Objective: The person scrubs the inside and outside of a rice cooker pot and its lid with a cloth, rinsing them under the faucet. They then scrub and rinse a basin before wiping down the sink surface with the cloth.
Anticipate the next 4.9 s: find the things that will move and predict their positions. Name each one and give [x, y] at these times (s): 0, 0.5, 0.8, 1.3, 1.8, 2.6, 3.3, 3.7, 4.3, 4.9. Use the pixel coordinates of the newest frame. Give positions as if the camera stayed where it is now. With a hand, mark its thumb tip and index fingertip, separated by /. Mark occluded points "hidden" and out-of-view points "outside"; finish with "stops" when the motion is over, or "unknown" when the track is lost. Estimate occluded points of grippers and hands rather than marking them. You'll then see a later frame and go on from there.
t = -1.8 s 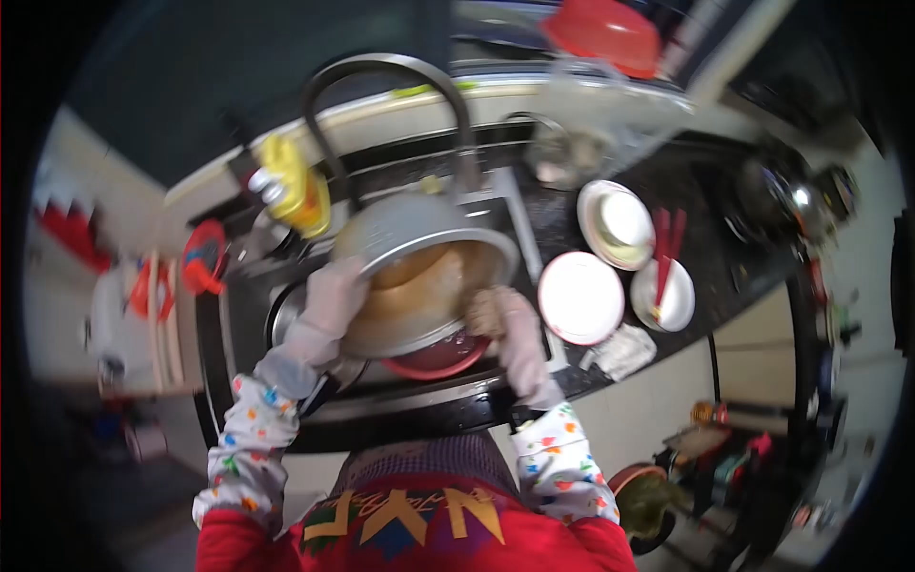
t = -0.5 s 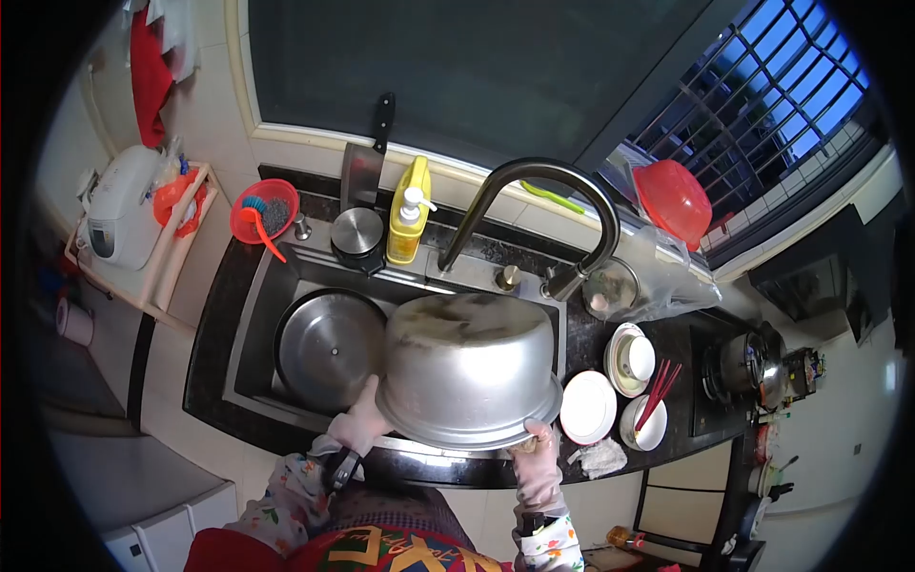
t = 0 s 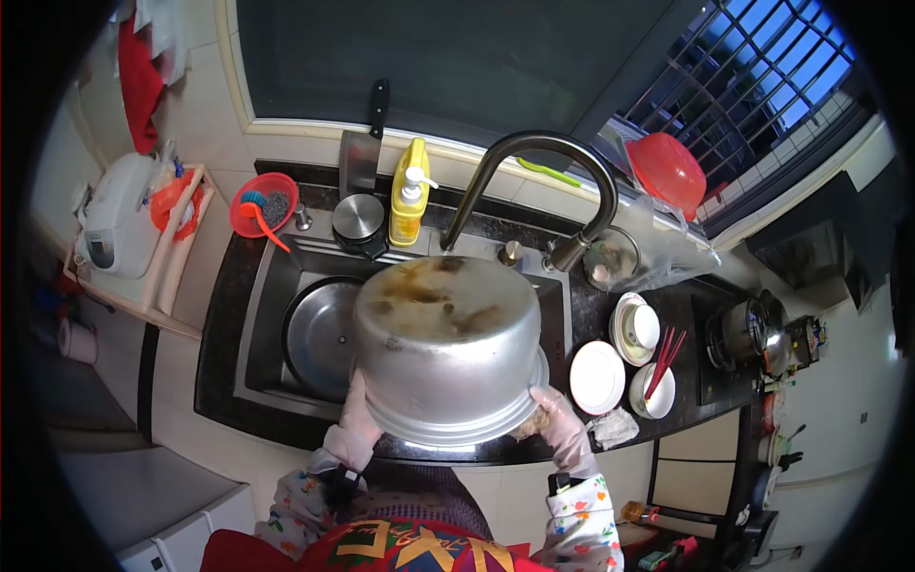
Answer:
silver rice cooker pot with golden interior: [448, 347] [415, 353] [427, 364] [474, 362] [476, 339] [474, 326] [498, 331] [510, 343] [511, 349] [513, 363]
tan scrubbing cloth: [532, 423] [526, 380] [525, 374] [524, 381] [525, 371] [562, 286] [568, 351] [538, 333] [523, 302] [513, 319]
left hand: [359, 368]/[385, 362] [319, 382]/[343, 369] [326, 393]/[351, 374] [384, 378]/[400, 365] [402, 331]/[407, 335] [417, 319]/[416, 320] [446, 323]/[446, 327] [468, 344]/[461, 343] [475, 346]/[472, 343] [481, 338]/[474, 343]
right hand: [537, 392]/[521, 386] [531, 362]/[529, 357] [527, 362]/[524, 354] [526, 363]/[520, 356] [533, 357]/[529, 349] [542, 311]/[551, 277] [569, 360]/[573, 336] [506, 348]/[497, 332] [504, 329]/[487, 314] [522, 308]/[518, 305]

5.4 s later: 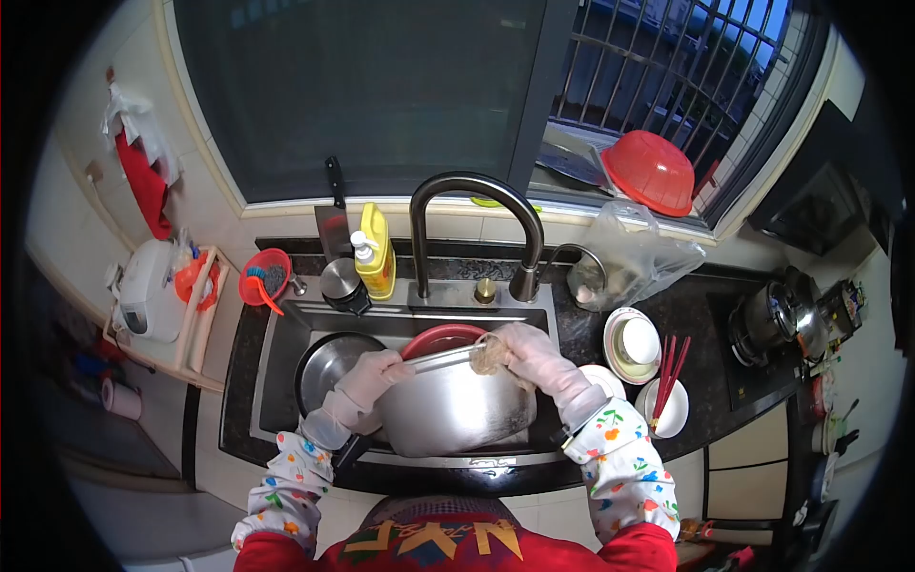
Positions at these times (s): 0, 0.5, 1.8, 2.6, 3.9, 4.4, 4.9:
silver rice cooker pot with golden interior: [456, 400] [453, 401] [458, 401] [472, 396] [453, 374] [459, 377] [463, 373]
tan scrubbing cloth: [490, 355] [492, 353] [465, 358] [469, 352] [490, 326] [459, 341] [520, 325]
left hand: [410, 369]/[405, 373] [408, 370]/[399, 377] [434, 374]/[425, 381] [439, 363]/[441, 371] [412, 350]/[419, 357] [418, 353]/[421, 356] [399, 352]/[403, 355]
right hand: [495, 350]/[490, 344] [496, 356]/[493, 341] [475, 353]/[471, 347] [479, 350]/[478, 340] [495, 340]/[487, 314] [446, 359]/[431, 338] [520, 327]/[517, 314]

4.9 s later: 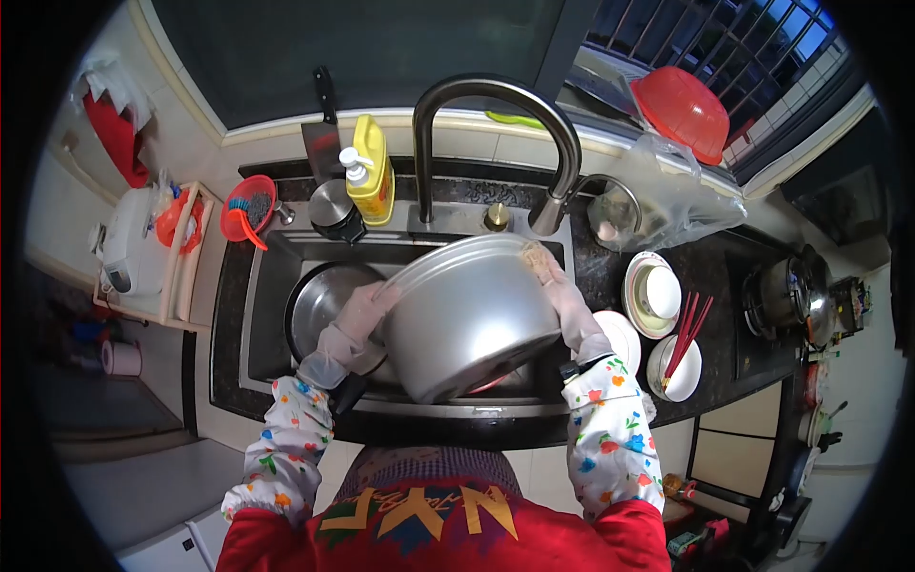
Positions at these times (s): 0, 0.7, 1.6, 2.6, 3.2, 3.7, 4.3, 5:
silver rice cooker pot with golden interior: [470, 315] [471, 313] [492, 322] [464, 311] [469, 314] [488, 310] [474, 309] [484, 318]
tan scrubbing cloth: [536, 262] [545, 279] [479, 315] [505, 256] [507, 267] [462, 304] [460, 292] [499, 299]
left hand: [397, 290]/[401, 292] [390, 276]/[395, 280] [468, 276]/[454, 271] [390, 276]/[397, 286] [404, 255]/[401, 265] [467, 245]/[449, 246] [407, 262]/[407, 277] [477, 251]/[459, 258]
right hand: [537, 264]/[534, 249] [551, 297]/[540, 282] [465, 328]/[469, 296] [498, 259]/[493, 245] [510, 279]/[500, 253] [463, 318]/[462, 290] [455, 291]/[459, 282] [472, 310]/[477, 293]

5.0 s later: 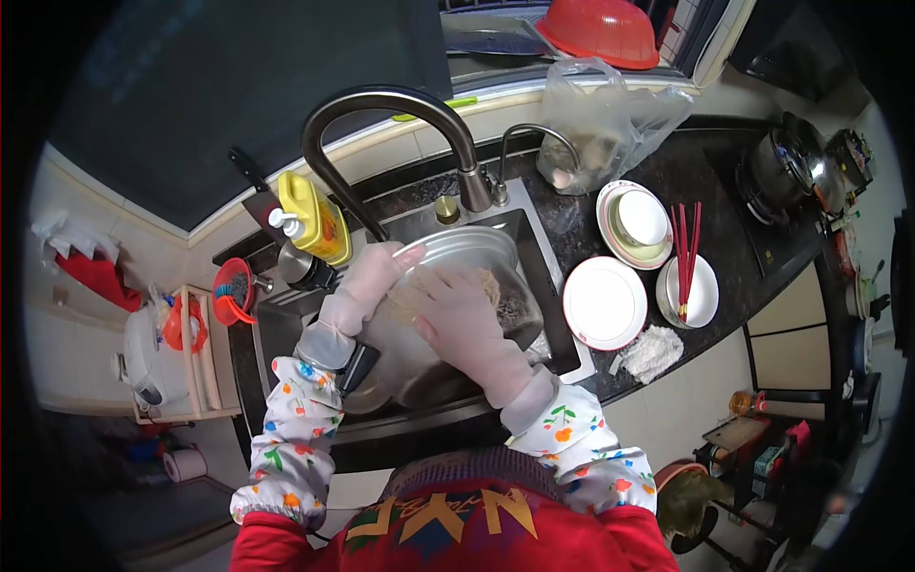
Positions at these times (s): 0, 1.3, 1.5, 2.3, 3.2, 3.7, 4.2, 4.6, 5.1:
silver rice cooker pot with golden interior: [450, 315] [427, 304] [436, 303] [432, 310] [466, 349] [449, 349] [442, 348] [452, 335] [444, 342]
tan scrubbing cloth: [443, 295] [513, 277] [441, 331] [524, 288] [540, 366] [545, 356] [535, 357] [532, 352] [529, 363]
left hand: [416, 255]/[407, 266] [346, 276]/[357, 289] [346, 279]/[358, 290] [350, 285]/[360, 290] [445, 321]/[428, 322] [441, 363]/[417, 355] [450, 343]/[424, 328] [473, 306]/[444, 290] [440, 360]/[411, 344]
right hand: [421, 315]/[419, 297] [517, 296]/[516, 268] [418, 355]/[425, 314] [512, 292]/[527, 276] [558, 340]/[536, 337] [566, 312]/[535, 319] [541, 326]/[533, 330] [534, 331]/[525, 327] [528, 330]/[518, 337]

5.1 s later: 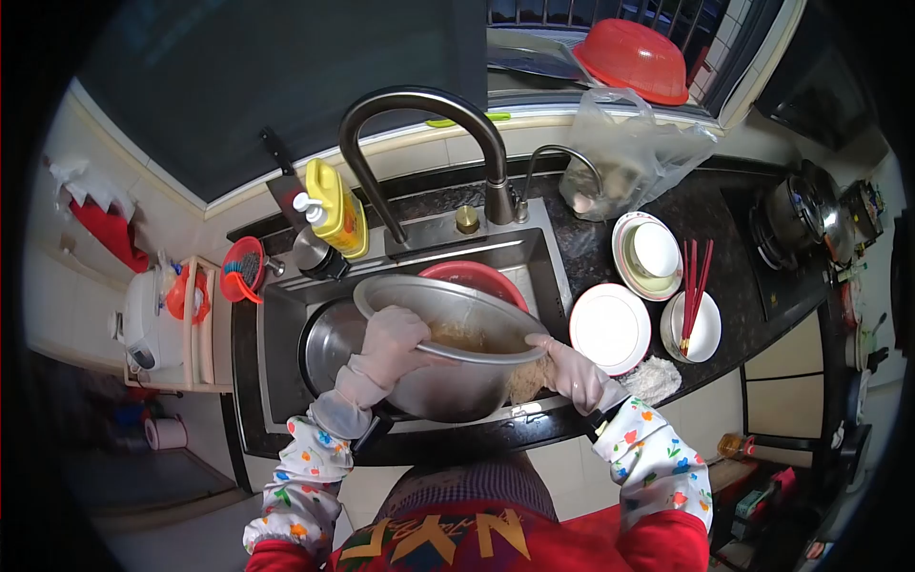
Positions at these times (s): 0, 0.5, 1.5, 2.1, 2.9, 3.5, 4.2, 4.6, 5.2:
silver rice cooker pot with golden interior: [450, 346] [449, 347] [401, 340] [378, 345] [385, 334] [397, 329] [379, 328] [381, 331] [299, 309]
tan scrubbing cloth: [530, 378] [548, 415] hidden [508, 298] hidden hidden [514, 343] [482, 336] [428, 324]
left hand: [445, 363]/[419, 343] [395, 405]/[374, 376] [317, 379]/[315, 365] [327, 382]/[323, 376] [342, 367]/[338, 372] [355, 354]/[352, 354] [332, 366]/[329, 371] [356, 436]/[342, 447] [273, 451]/[261, 468]
right hand: [533, 344]/[523, 351] [544, 379]/[540, 372] [521, 339]/[515, 325] [508, 316]/[504, 283] [352, 299]/[343, 288] [380, 402]/[367, 406] [504, 341]/[502, 338] [445, 341]/[439, 351] [420, 310]/[421, 310]

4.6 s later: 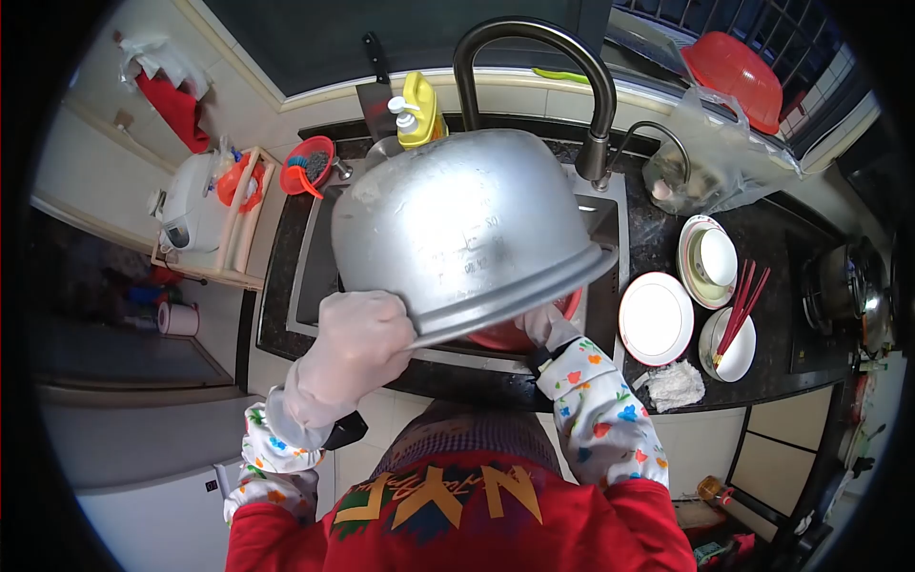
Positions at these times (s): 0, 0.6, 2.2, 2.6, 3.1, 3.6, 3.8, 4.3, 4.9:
silver rice cooker pot with golden interior: [467, 233] [392, 187] [779, 194] [868, 264] [822, 264] [810, 256] [806, 256] [795, 261] [785, 258]
tan scrubbing cloth: [538, 285] [491, 256] hidden hidden hidden hidden hidden hidden hidden
left hand: [404, 337]/[388, 343] [309, 331]/[291, 344] outside [548, 220]/[558, 207] [517, 280]/[526, 281] [507, 306]/[517, 309] [500, 312]/[511, 314] [488, 307]/[494, 303] [416, 280]/[411, 272]
right hand: [500, 280]/[491, 289] [489, 240]/[487, 242] [752, 381]/[754, 373] [843, 359]/[843, 351] [802, 336]/[807, 326] [794, 319]/[799, 312] [792, 316]/[795, 309] [786, 312]/[788, 308] [736, 257]/[742, 247]

